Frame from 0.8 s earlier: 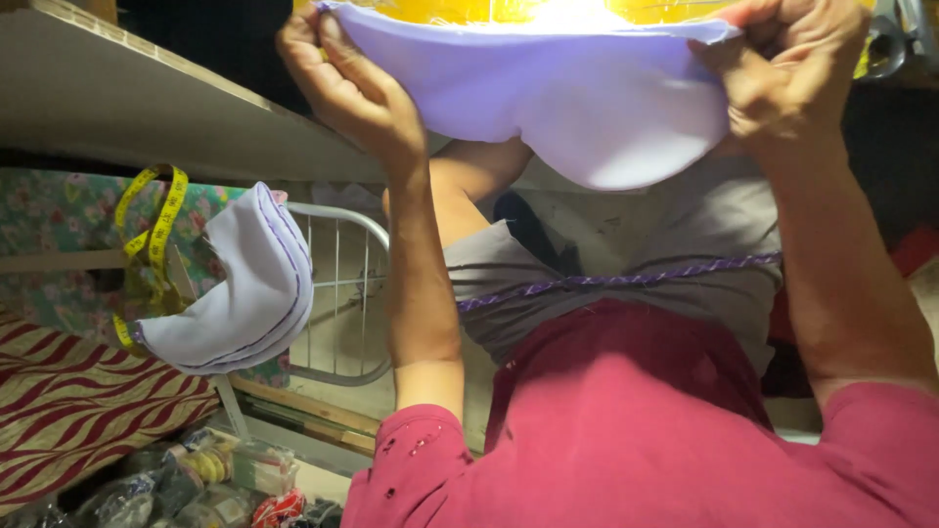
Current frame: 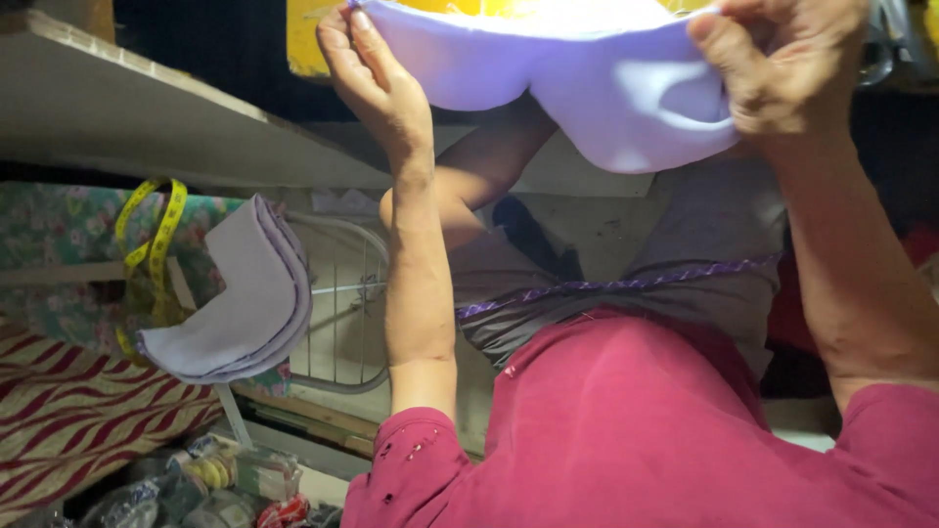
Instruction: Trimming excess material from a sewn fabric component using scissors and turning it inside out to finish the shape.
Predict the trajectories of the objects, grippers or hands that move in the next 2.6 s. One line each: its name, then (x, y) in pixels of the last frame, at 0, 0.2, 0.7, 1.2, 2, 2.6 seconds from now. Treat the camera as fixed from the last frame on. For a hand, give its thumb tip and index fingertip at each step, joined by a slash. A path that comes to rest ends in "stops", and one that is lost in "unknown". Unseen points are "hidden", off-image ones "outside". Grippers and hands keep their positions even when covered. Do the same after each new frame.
lavender sewn fabric piece: (558, 76) (550, 83) (591, 98) (599, 112) (613, 110) (624, 115)
left hand: (355, 23)/(364, 23) (355, 37)/(363, 24) (390, 69)/(396, 55) (425, 72)/(412, 52) (425, 71)/(431, 63) (418, 77)/(415, 64)
right hand: (698, 15)/(709, 28) (711, 20)/(713, 33) (747, 60)/(759, 62) (756, 72)/(769, 75) (771, 74)/(788, 78) (810, 83)/(820, 84)

